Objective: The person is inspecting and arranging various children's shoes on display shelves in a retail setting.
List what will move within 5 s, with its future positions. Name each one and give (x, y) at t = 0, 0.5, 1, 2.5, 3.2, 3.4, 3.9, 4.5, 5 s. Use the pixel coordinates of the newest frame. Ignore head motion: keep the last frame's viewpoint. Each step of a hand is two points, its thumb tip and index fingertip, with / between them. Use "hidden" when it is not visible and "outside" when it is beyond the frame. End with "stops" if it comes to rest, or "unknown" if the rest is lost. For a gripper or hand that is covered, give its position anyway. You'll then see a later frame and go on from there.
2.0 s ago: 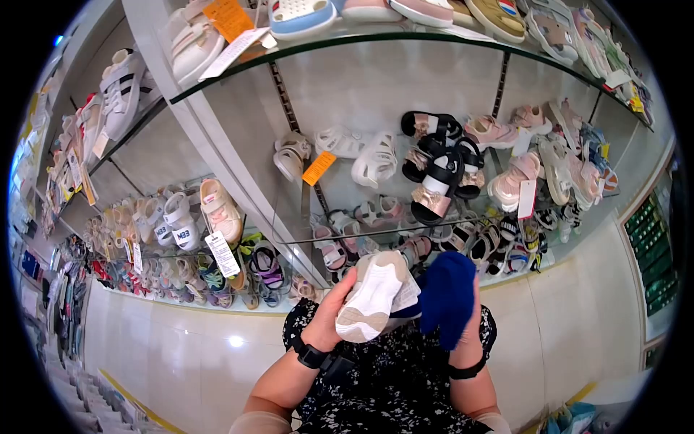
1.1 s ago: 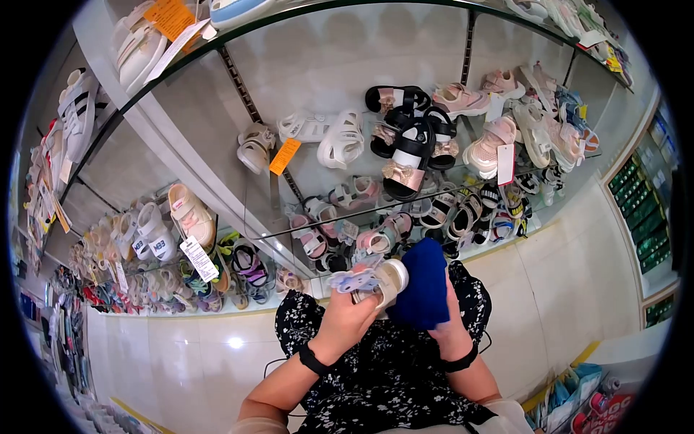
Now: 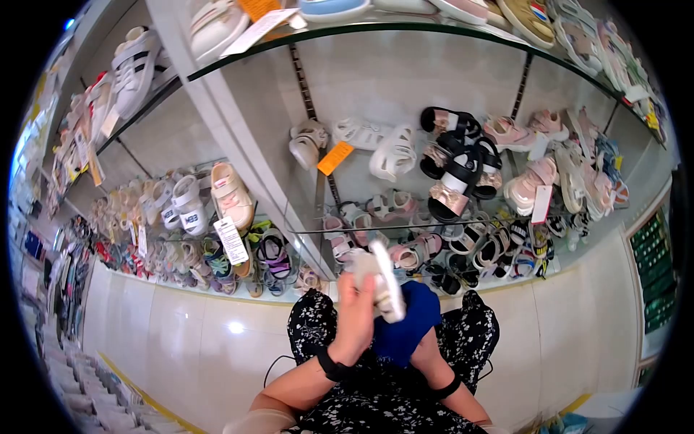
blue cloth: (408, 320) (424, 301) (452, 287) (440, 305) (454, 318) (445, 318) (446, 327) (423, 306) (407, 303)
beige sandal with gold stripe: (381, 282) (387, 284) (382, 289) (314, 191) (324, 191) (323, 200) (329, 190) (390, 368) (374, 375)
beige sandal with gold stripe: (308, 143) (308, 143) (308, 143) (308, 143) (308, 143) (308, 143) (314, 131) (377, 290) (365, 302)
left hand: (367, 278)/(368, 270) (383, 298)/(370, 300) (371, 294)/(357, 287) (302, 157)/(292, 130) (319, 160)/(307, 142) (316, 158)/(306, 133) (337, 158)/(317, 146) (404, 318)/(396, 308) (392, 337)/(378, 329)
right hand: (390, 324)/(402, 299) (405, 301)/(411, 289) (459, 275)/(443, 268) (436, 292)/(433, 289) (453, 302)/(454, 300) (442, 302)/(443, 301) (450, 311)/(445, 306) (422, 296)/(418, 284) (407, 285)/(412, 274)

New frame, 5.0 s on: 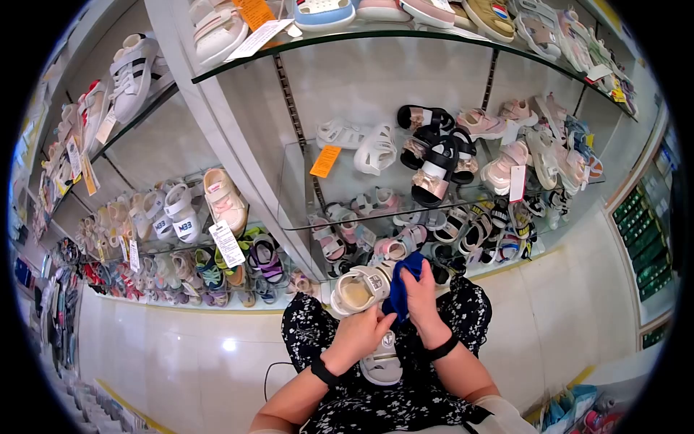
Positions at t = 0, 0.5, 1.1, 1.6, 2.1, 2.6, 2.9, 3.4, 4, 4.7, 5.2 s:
blue cloth: (402, 285) (426, 282) (426, 291) (408, 288) (417, 297) (437, 295) (417, 293) (406, 293) (421, 274) (411, 285) (389, 302)
beige sandal with gold stripe: (381, 358) (385, 360) (378, 340) (377, 363) (367, 353) (361, 348) (375, 354) (326, 344) (321, 351) (318, 340) (325, 334)
beige sandal with gold stripe: (362, 289) (396, 259) (369, 284) (373, 299) (375, 294) (377, 306) (381, 298) (362, 298) (357, 303) (343, 285) (351, 279)
left hand: (393, 318)/(378, 313) (388, 326)/(384, 303) (373, 296)/(373, 299) (391, 315)/(389, 312) (378, 317)/(381, 308) (364, 332)/(368, 327) (391, 319)/(389, 306) (348, 305)/(356, 290) (340, 298)/(364, 289) (323, 313)/(337, 304) (327, 306)/(347, 292)
right hand: (400, 269)/(404, 258) (430, 264)/(436, 257) (444, 274)/(436, 263) (405, 280)/(408, 270) (412, 291)/(410, 272) (425, 289)/(414, 278) (416, 282)/(400, 280) (400, 301)/(395, 277) (403, 266)/(402, 252) (419, 274)/(403, 265) (390, 293)/(384, 278)

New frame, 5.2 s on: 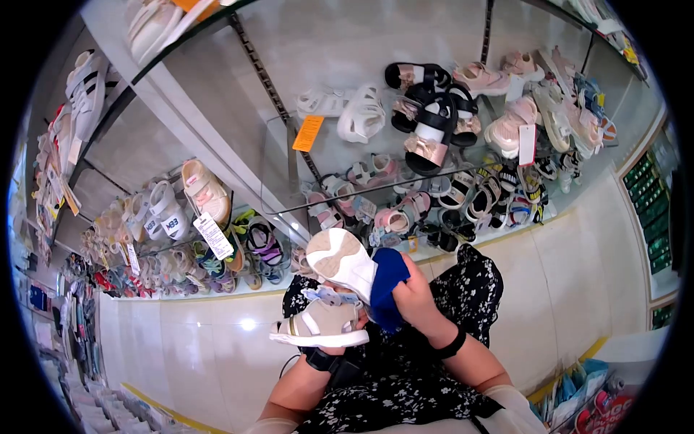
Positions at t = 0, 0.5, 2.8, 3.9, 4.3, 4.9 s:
blue cloth: (387, 286) (301, 112) (305, 301) (354, 289) (394, 264) (413, 249)
beige sandal with gold stripe: (319, 325) (268, 321) (312, 342) (353, 331) (383, 304) (410, 285)
beige sandal with gold stripe: (343, 264) (275, 237) (345, 302) (393, 300) (415, 291) (433, 280)
left hand: (319, 294)/(339, 277) (243, 246)/(266, 256) (323, 297)/(327, 287) (367, 288)/(366, 276) (395, 267)/(408, 258) (421, 254)/(424, 248)
right hand: (387, 277)/(380, 259) (306, 93)/(297, 77) (481, 380)/(478, 383) (469, 415)/(466, 420) (503, 393)/(501, 395) (464, 406)/(461, 412)

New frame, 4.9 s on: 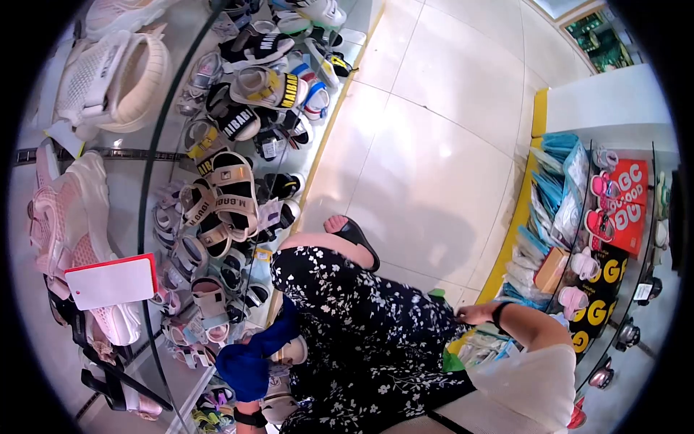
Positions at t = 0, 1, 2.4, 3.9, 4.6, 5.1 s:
blue cloth: (247, 366) outside outside (177, 428) (163, 412) outside
beige sandal with gold stripe: (278, 399) outside outside outside outside outside
beige sandal with gold stripe: (291, 350) hidden outside outside outside outside
white closed-toe sandal with orange tag: (101, 357) (101, 357) (101, 357) (121, 369) (119, 359) (262, 430)
white closed-toe sandal: (114, 380) (114, 380) (114, 380) hidden hidden outside
left hand: (258, 350)/(253, 345) (274, 432)/(269, 431) outside/(236, 433) outside outside outside
right hand: (454, 323)/(457, 323) outside (198, 432)/outside (125, 422)/(121, 411) (126, 409)/(127, 400) outside

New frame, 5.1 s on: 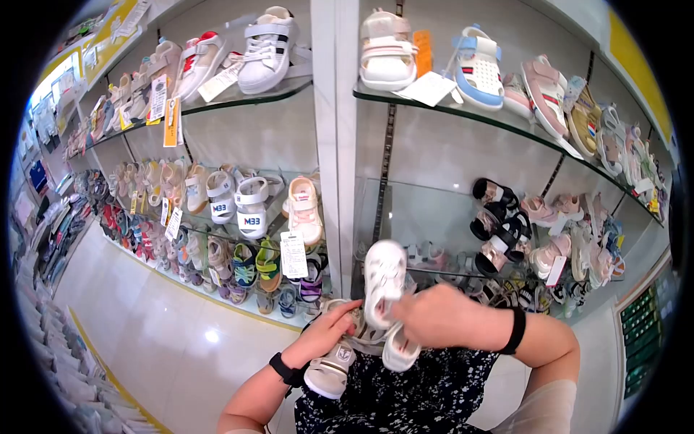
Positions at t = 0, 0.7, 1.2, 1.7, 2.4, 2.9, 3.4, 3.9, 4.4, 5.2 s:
blue cloth: (422, 281) (417, 351) (423, 280) (423, 214) (419, 222) (429, 232) (403, 281) (396, 233) (437, 273) (450, 280)
beige sandal with gold stripe: (330, 371) (369, 372) (368, 381) (333, 376) (349, 363) (348, 368) (328, 380) (335, 380) (330, 379) (346, 389)
white closed-toe sandal with orange tag: (401, 345) (409, 307) (393, 308) (390, 319) (387, 332) (383, 335) (354, 341) (357, 333) (352, 320) (365, 318)
white closed-toe sandal: (384, 282) (380, 302) (370, 305) (349, 322) (369, 322) (364, 324) (337, 330) (340, 329) (327, 320) (334, 320)
left hand: (352, 317)/(358, 305) (378, 328)/(371, 318) (375, 347)/(361, 317) (342, 333)/(352, 323) (362, 329)/(371, 317) (354, 336)/(363, 324) (333, 339)/(342, 329) (335, 340)/(340, 328) (328, 336)/(331, 321) (337, 338)/(338, 322)
right hand: (408, 329)/(405, 316) (413, 318)/(411, 310) (380, 342)/(376, 333) (456, 127)/(458, 128) (423, 202)/(437, 190) (434, 229)/(440, 207) (417, 252)/(418, 231) (391, 234)/(395, 215) (458, 280)/(447, 269) (462, 293)/(454, 280)

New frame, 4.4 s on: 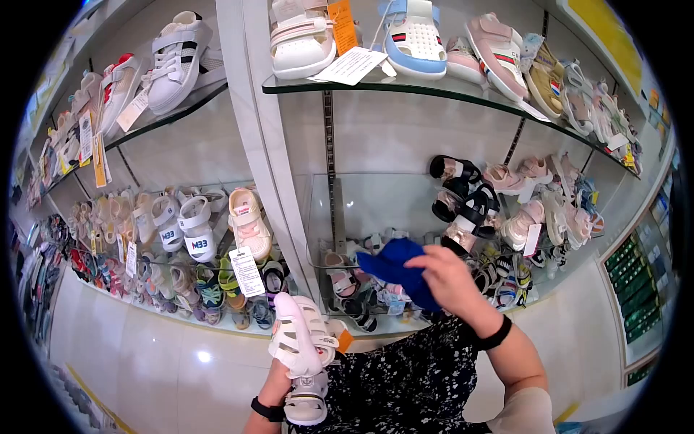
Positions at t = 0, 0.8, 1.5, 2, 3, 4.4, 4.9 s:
blue cloth: (399, 268) (416, 273) (403, 286) (524, 321) (519, 316) (454, 305) (422, 330)
beige sandal with gold stripe: (307, 398) (326, 405) (331, 403) (364, 412) (359, 422) stops
white closed-toe sandal with orange tag: (319, 331) (331, 326) (337, 329) (403, 343) (398, 387) stops
white closed-toe sandal: (294, 335) (300, 334) (304, 334) (379, 336) (399, 411) stops
black sandal with pink bow: (466, 222) (466, 222) (466, 222) (466, 222) (466, 222) (388, 308) (382, 310)
left hand: (299, 351)/(300, 334) (308, 352)/(306, 334) (322, 352)/(314, 329) (377, 358)/(374, 323) (388, 381)/(396, 372) (365, 295)/(403, 294) (354, 295)/(393, 298)
right hand: (424, 272)/(410, 262) (432, 283)/(420, 271) (424, 296)/(408, 287) (543, 321)/(545, 297) (541, 283)/(527, 283) (471, 291)/(465, 280) (421, 323)/(425, 314)

